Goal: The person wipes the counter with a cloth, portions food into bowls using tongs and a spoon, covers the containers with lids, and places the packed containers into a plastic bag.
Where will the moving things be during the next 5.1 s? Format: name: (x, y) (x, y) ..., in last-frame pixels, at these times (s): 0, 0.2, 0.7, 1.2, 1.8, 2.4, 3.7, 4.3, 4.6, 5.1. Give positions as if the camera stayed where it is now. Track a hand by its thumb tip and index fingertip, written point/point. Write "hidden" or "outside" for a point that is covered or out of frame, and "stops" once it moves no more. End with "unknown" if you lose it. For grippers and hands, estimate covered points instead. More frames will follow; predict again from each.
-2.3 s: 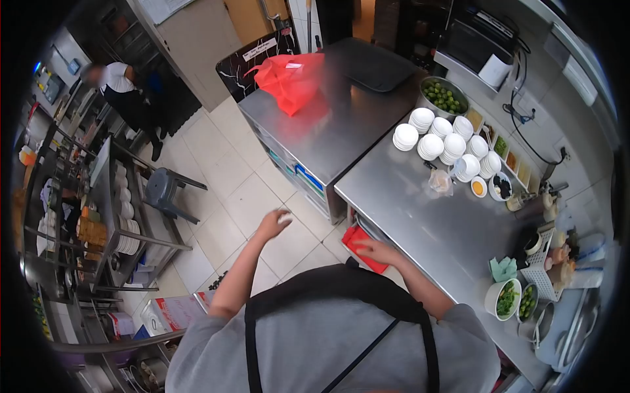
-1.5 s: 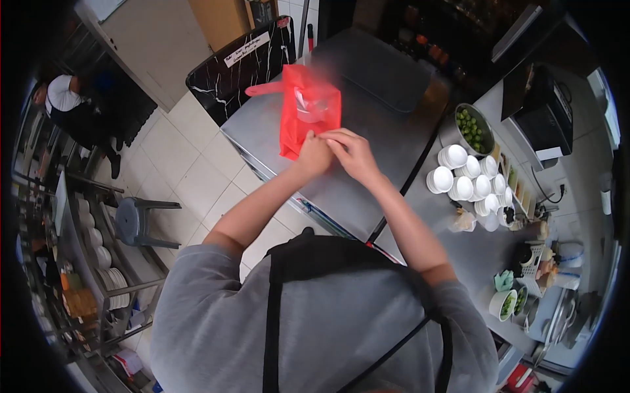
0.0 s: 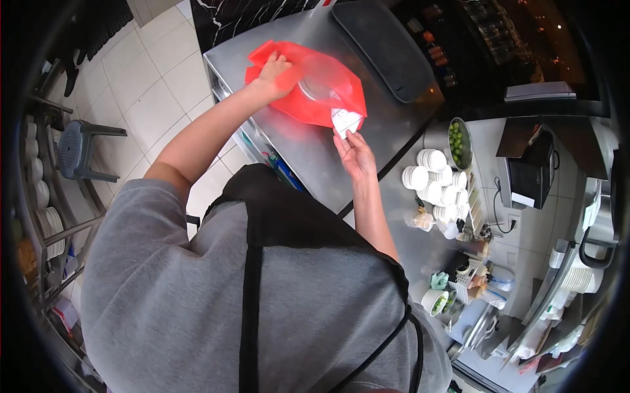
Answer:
red plastic bag: (313, 86) (313, 87) (313, 87) (313, 86) (299, 86) (311, 95) (315, 107) stops
paper bowl of cooked greens: (435, 302) (435, 302) (435, 302) (435, 302) (435, 302) (435, 302) (423, 282) (428, 282) (429, 276) (433, 277)
green cloth: (439, 281) (439, 281) (439, 281) (439, 281) (439, 281) (439, 281) (439, 281) (439, 257) (446, 261) (428, 307)
left hand: (284, 78)/(297, 69) (284, 79)/(296, 70) (283, 79)/(296, 69) (286, 78)/(294, 73) (272, 95)/(277, 85) (273, 120)/(270, 102) (423, 277)/(420, 272) (436, 268)/(435, 264) (438, 259)/(436, 257) (423, 265)/(421, 263)
right hand: (349, 132)/(348, 129) (349, 134)/(347, 130) (348, 133)/(347, 131) (349, 134)/(348, 130) (299, 99)/(297, 92) (330, 129)/(325, 115) (423, 297)/(421, 295) (445, 270)/(448, 266) (446, 278)/(448, 275) (440, 311)/(444, 307)

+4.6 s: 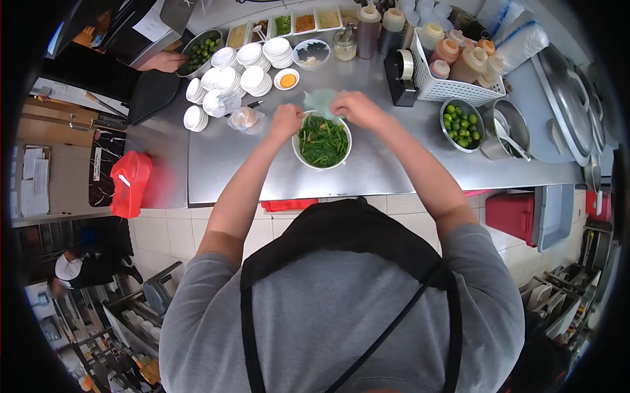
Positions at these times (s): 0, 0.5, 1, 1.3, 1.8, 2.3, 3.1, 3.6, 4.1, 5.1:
paper bowl of cooked greens: (322, 140) (300, 143) (179, 205) (162, 211) (217, 168) (289, 123) (308, 152) stops
green cloth: (321, 101) (414, 166) (298, 121) (196, 178) (321, 185) (428, 187) (358, 152) stops
left hand: (302, 115)/(301, 115) (274, 148)/(271, 149) (175, 225)/(176, 224) (158, 231)/(159, 231) (199, 182)/(202, 184) (261, 141)/(269, 136) (285, 161)/(282, 160) (235, 159)/(235, 155) (192, 140)/(224, 124) (254, 144)/(266, 141)
right hand: (339, 114)/(335, 110) (431, 156)/(434, 144) (284, 138)/(289, 117) (196, 200)/(188, 184) (340, 199)/(320, 185) (439, 188)/(440, 176) unknown

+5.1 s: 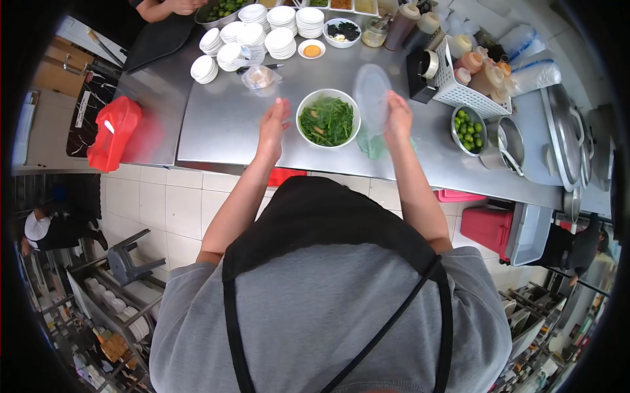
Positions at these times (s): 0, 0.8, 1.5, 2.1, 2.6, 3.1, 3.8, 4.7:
paper bowl of cooked greens: (328, 119) (329, 121) (327, 116) (328, 117) (330, 113) (327, 113) (310, 115) (262, 109)
clear plastic lid: (372, 95) (366, 69) (366, 69) (378, 57) (382, 89) stops
left hand: (278, 100)/(285, 102) (331, 90)/(326, 92) (302, 102)/(297, 105) (271, 116)/(270, 119) (306, 105)/(301, 106) (302, 101)/(297, 99) (286, 109)/(280, 116) (241, 106)/(250, 118)
right hand: (391, 93)/(386, 92) (345, 96)/(342, 93) (389, 105)/(395, 103) (387, 74)/(386, 71) (385, 109)/(387, 105) (385, 110)/(386, 101) (381, 109)/(382, 103) unknown

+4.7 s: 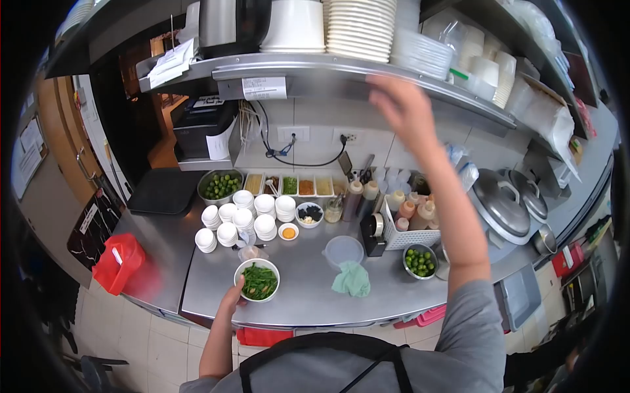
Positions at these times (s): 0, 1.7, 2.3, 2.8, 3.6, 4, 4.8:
empty white paper bowl: hidden (380, 151) (267, 252) (255, 260) (204, 324) (210, 316) (219, 304)
left hand: (241, 277)/(247, 286) (342, 119)/(347, 116) (246, 241)/(261, 237) (230, 257)/(246, 250) (189, 335)/(194, 323) (192, 325)/(199, 312) (201, 310)/(210, 301)
right hand: (378, 99)/(376, 80) (457, 175)/(434, 167) (469, 250)/(468, 250) (426, 196)/(424, 192) (361, 162)/(360, 162) (367, 173)/(365, 170) (359, 160)/(356, 157)

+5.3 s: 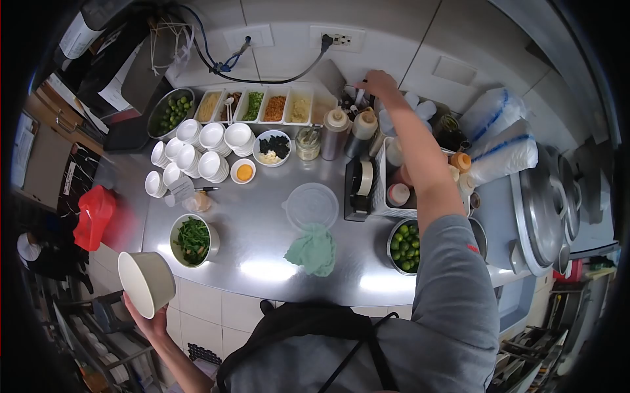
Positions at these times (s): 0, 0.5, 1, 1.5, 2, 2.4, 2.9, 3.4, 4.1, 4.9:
empty white paper bowl: (146, 283) (145, 288) (144, 290) (147, 285) (149, 272) (153, 268) (169, 223) (165, 226) (156, 222) (165, 197)
white rice spoon: hidden hidden hidden hidden (457, 248) (457, 248) (457, 248) (457, 248) (459, 251) (470, 252)
left hand: (125, 293)/(136, 278) (127, 300)/(137, 284) (127, 302)/(136, 286) (128, 295)/(139, 280) (129, 283)/(140, 268) (135, 277)/(146, 263) (145, 231)/(162, 216) (139, 234)/(157, 217) (133, 234)/(151, 216) (141, 205)/(159, 191)
right hand: (360, 94)/(371, 87) (368, 118)/(354, 106) (346, 83)/(352, 79) (353, 95)/(355, 84) (378, 151)/(368, 129) (361, 126)/(361, 108) (494, 243)/(495, 239) (478, 261)/(487, 255) (474, 281)/(475, 273) (460, 281)/(466, 277)

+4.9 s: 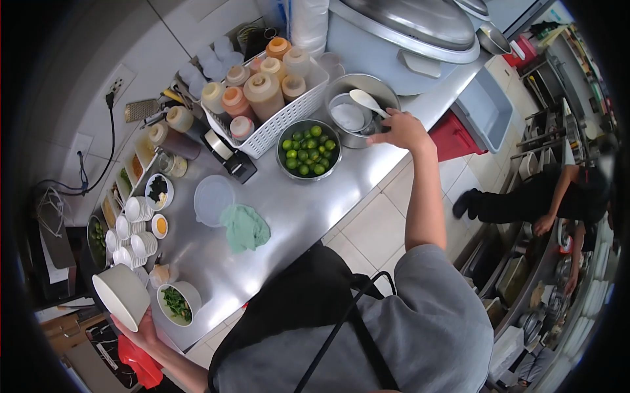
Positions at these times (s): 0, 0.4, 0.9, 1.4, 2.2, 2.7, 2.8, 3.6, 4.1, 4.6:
paper bowl of cooked greens: (178, 303) (178, 303) (178, 303) (178, 303) (178, 303) (178, 303) (178, 303) (176, 299) (178, 278) (177, 278)
empty white paper bowl: (121, 296) (123, 267) (128, 253) (131, 283) (138, 336) (144, 350) (148, 350) (168, 327) (174, 311) (174, 309)
white rice spoon: (369, 102) (369, 105) (386, 83) (361, 107) stops
metal tongs: hidden hidden hidden hidden hidden (351, 53) (313, 81) (195, 225) (170, 271) (165, 264)
left hand: (114, 313)/(116, 296) (108, 283)/(115, 267) (109, 269)/(118, 253) (116, 304)/(121, 282) (133, 356)/(132, 337) (144, 370)/(143, 353) (147, 369)/(146, 352) (158, 341)/(164, 329) (161, 325)/(169, 312) (163, 324)/(170, 312)
right hand: (381, 135)/(385, 126) (366, 108)/(367, 104) (367, 101)/(363, 94) (368, 126)/(371, 123) (374, 123)/(379, 116) (369, 67)/(366, 72) (330, 97)/(323, 88) (173, 305)/(172, 302) (182, 270)/(179, 269) (171, 261)/(168, 255)

